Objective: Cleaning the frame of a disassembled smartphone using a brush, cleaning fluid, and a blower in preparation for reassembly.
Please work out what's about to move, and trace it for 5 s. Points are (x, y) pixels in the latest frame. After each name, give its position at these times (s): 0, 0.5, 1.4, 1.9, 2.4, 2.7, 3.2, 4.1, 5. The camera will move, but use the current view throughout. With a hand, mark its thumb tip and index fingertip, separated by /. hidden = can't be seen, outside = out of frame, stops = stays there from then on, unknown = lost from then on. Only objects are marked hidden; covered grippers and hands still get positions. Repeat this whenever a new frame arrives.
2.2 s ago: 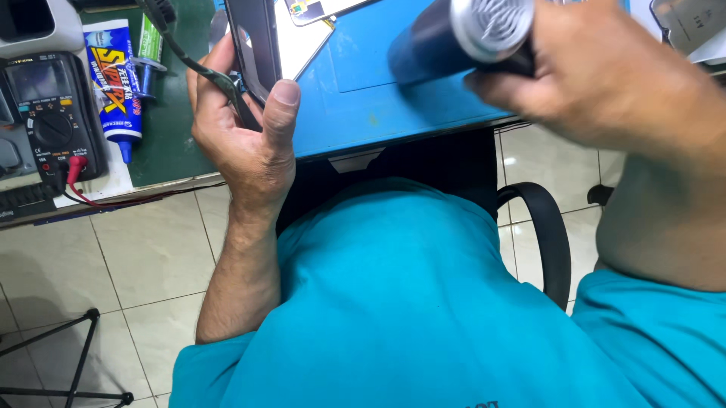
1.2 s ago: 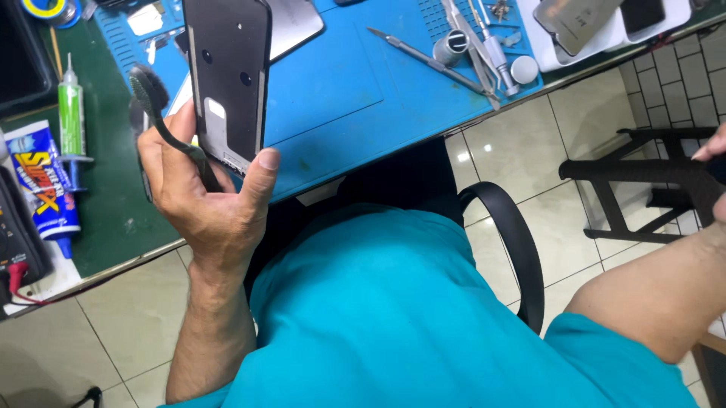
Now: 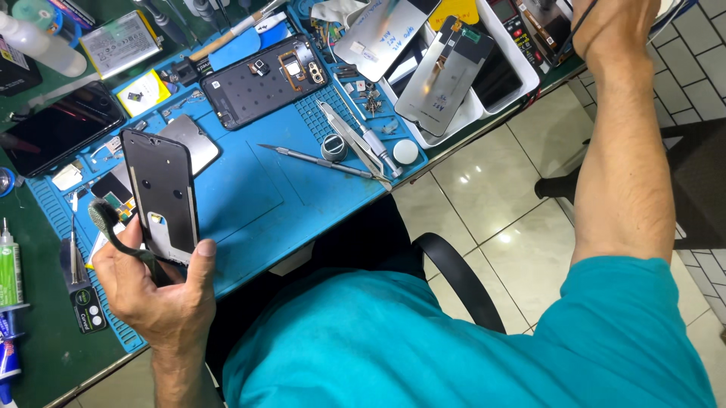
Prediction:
black phone frame with silver plate: (162, 197) (240, 200) (228, 251) stops
green toothbrush: (127, 249) (204, 217) (113, 274) (66, 332) (98, 359) (115, 377) (124, 368) (127, 364) (117, 367)
translucent squeeze bottle: (48, 49) hidden hidden hidden (68, 180) (136, 253) (171, 268) (166, 285) (141, 225)
left hand: (207, 240)/(134, 219) (251, 254)/(186, 210) (130, 300)/(129, 282) (86, 361)/(111, 332) (99, 384)/(131, 396) (108, 400)/(140, 383) (122, 389)/(147, 374) (125, 386)/(150, 372) (113, 392)/(139, 371)

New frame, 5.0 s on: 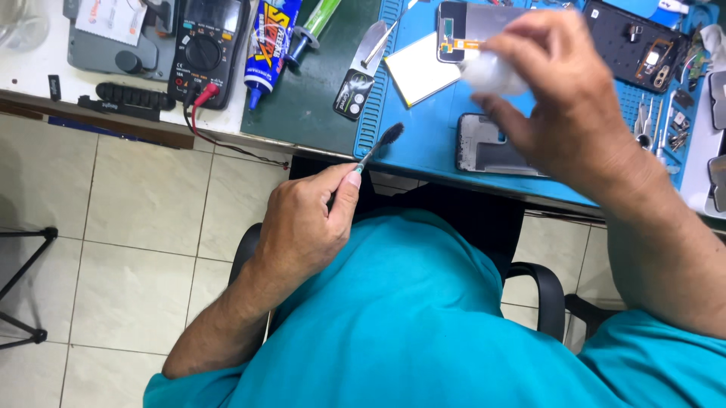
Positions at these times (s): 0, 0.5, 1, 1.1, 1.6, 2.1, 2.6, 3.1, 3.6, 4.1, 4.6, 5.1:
black phone frame with silver plate: (499, 150) (499, 150) (499, 150) (499, 150) (517, 150) (530, 164) (574, 165) (595, 215) (524, 253) (512, 252) (505, 255) (511, 256)
green toothbrush: (364, 161) (358, 167) (369, 150) (374, 147) (406, 153) (473, 139) (491, 136) (506, 194) (453, 209) (454, 195) (472, 201) (460, 203)
left hand: (355, 178)/(364, 179) (349, 181)/(360, 175) (356, 172)/(363, 169) (362, 169)/(371, 176) (410, 182)/(407, 182) (465, 196)/(485, 110) (502, 206)/(501, 122) (531, 274)/(505, 182) (440, 224)/(447, 209) (432, 196)/(450, 182) (433, 196)/(460, 187) (435, 199)/(447, 190)

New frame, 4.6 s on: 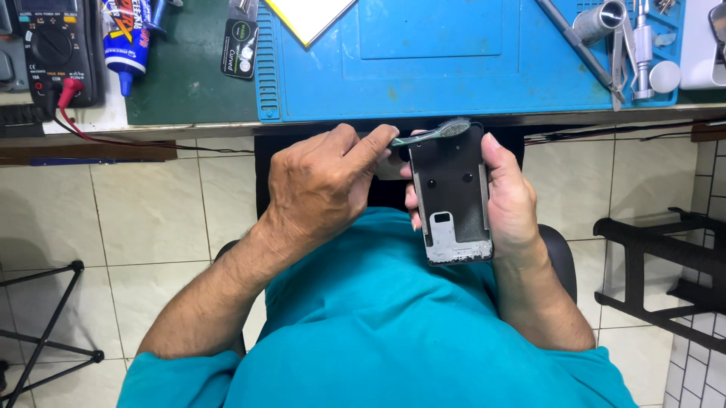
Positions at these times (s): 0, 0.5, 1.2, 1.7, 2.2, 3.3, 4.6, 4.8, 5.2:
black phone frame with silver plate: (451, 194) (458, 193) (462, 191) (455, 190) (470, 175) (464, 206) (471, 213) (469, 211) (472, 203)
green toothbrush: (406, 141) (390, 145) (380, 147) (406, 145) (383, 140) (423, 162) (401, 141) (389, 131) (411, 142)
left hand: (361, 145)/(387, 126) (360, 147)/(371, 134) (359, 148)/(366, 134) (366, 144)/(381, 130) (361, 150)/(363, 130) (407, 136)/(386, 149) (380, 112)/(384, 122) (350, 95)/(372, 112) (394, 140)/(384, 124)
right hand: (488, 135)/(417, 135) (498, 135)/(420, 152) (503, 135)/(425, 148) (494, 132)/(416, 153) (522, 123)/(435, 131) (490, 109)/(428, 216) (442, 199)/(420, 206) (446, 196)/(422, 210) (451, 182)/(426, 188)

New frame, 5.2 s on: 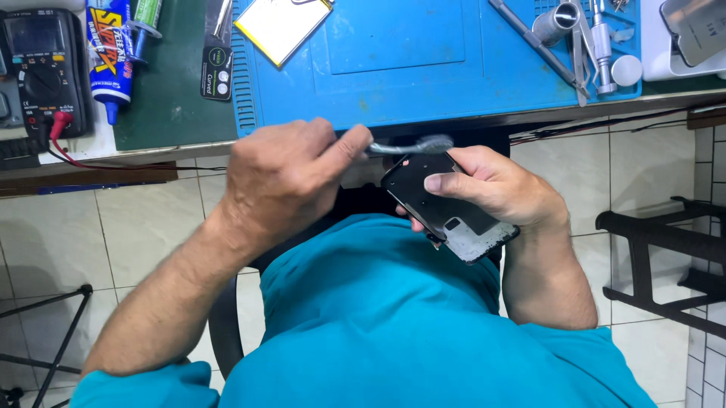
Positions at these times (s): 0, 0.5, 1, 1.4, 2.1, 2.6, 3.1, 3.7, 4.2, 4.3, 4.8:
black phone frame with silver plate: (449, 204) (462, 191) (466, 180) (469, 144) (459, 95) (473, 82) (486, 76) (527, 65) (523, 71) stops
green toothbrush: (383, 148) (371, 157) (366, 156) (383, 144) (447, 123) (465, 145) (490, 116) (411, 179) (426, 185) (389, 151) (413, 139)
left hand: (367, 148)/(356, 134) (344, 154)/(348, 146) (343, 158)/(346, 143) (351, 163)/(364, 133) (406, 169)/(423, 127) (404, 184)/(445, 143) (417, 163)/(460, 124) (342, 206)/(387, 171) (356, 198)/(396, 169) (337, 190)/(378, 155) (355, 169)/(393, 136)
right hand: (427, 185)/(406, 192) (445, 162)/(424, 165) (458, 151)/(433, 147) (481, 110)/(465, 66) (552, 75)/outside (563, 61)/outside (579, 66)/outside (646, 54)/outside (648, 62)/outside (633, 60)/outside (630, 67)/outside

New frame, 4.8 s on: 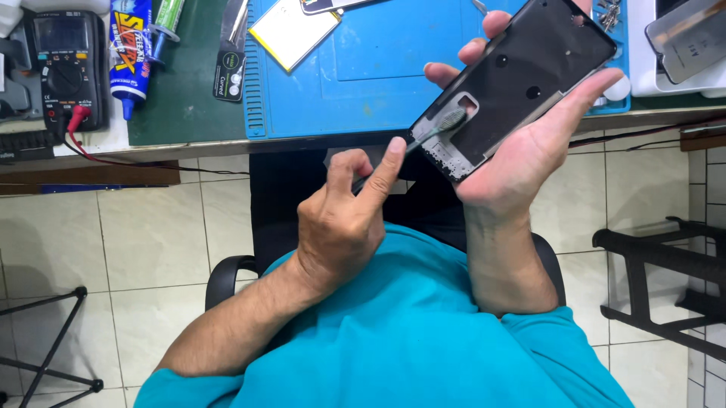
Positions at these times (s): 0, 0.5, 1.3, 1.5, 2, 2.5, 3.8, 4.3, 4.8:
black phone frame with silver plate: (513, 88) (528, 79) (513, 93) (518, 84) (514, 86) (522, 80) (538, 82) (547, 84) (534, 89)
green toothbrush: (411, 147) (420, 196) (421, 116) (390, 146) (397, 138) (403, 189) (413, 185) (405, 190) (404, 185)
left hand: (354, 174)/(391, 143) (363, 214)/(399, 183) (344, 153)/(397, 117) (333, 178)/(374, 146) (327, 169)/(374, 136) (365, 212)/(386, 188) (348, 213)/(396, 179) (341, 215)/(388, 183) (342, 210)/(390, 185)
right hand: (609, 82)/(526, 8) (632, 81)/(532, 12) (616, 78)/(514, 15) (623, 80)/(525, 13) (621, 79)/(522, 11) (621, 93)/(528, 8) (639, 102)/(532, 18) (645, 101)/(562, 14) (637, 109)/(568, 18)

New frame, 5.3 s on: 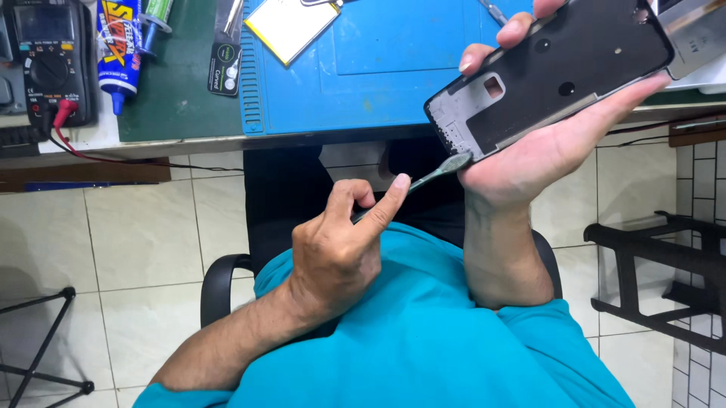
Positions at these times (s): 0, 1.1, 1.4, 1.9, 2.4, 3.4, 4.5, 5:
black phone frame with silver plate: (548, 76) (524, 84) (536, 84) (530, 83) (523, 87) (523, 84) (492, 97) (471, 117)
green toothbrush: (416, 185) (387, 169) (380, 151) (421, 177) (359, 129) (390, 179) (350, 155) (371, 167)
left hand: (347, 208)/(400, 180) (340, 197)/(374, 164) (327, 184)/(363, 153) (393, 204)/(404, 176) (322, 170)/(354, 137) (343, 212)/(378, 176) (331, 185)/(336, 159) (351, 197)/(356, 169)
right hand: (651, 91)/(549, 7) (626, 100)/(588, 6) (638, 110)/(621, 4) (630, 95)/(560, 5) (631, 89)/(545, 9) (621, 101)/(583, 5) (586, 62)/(482, 29) (570, 77)/(478, 19)

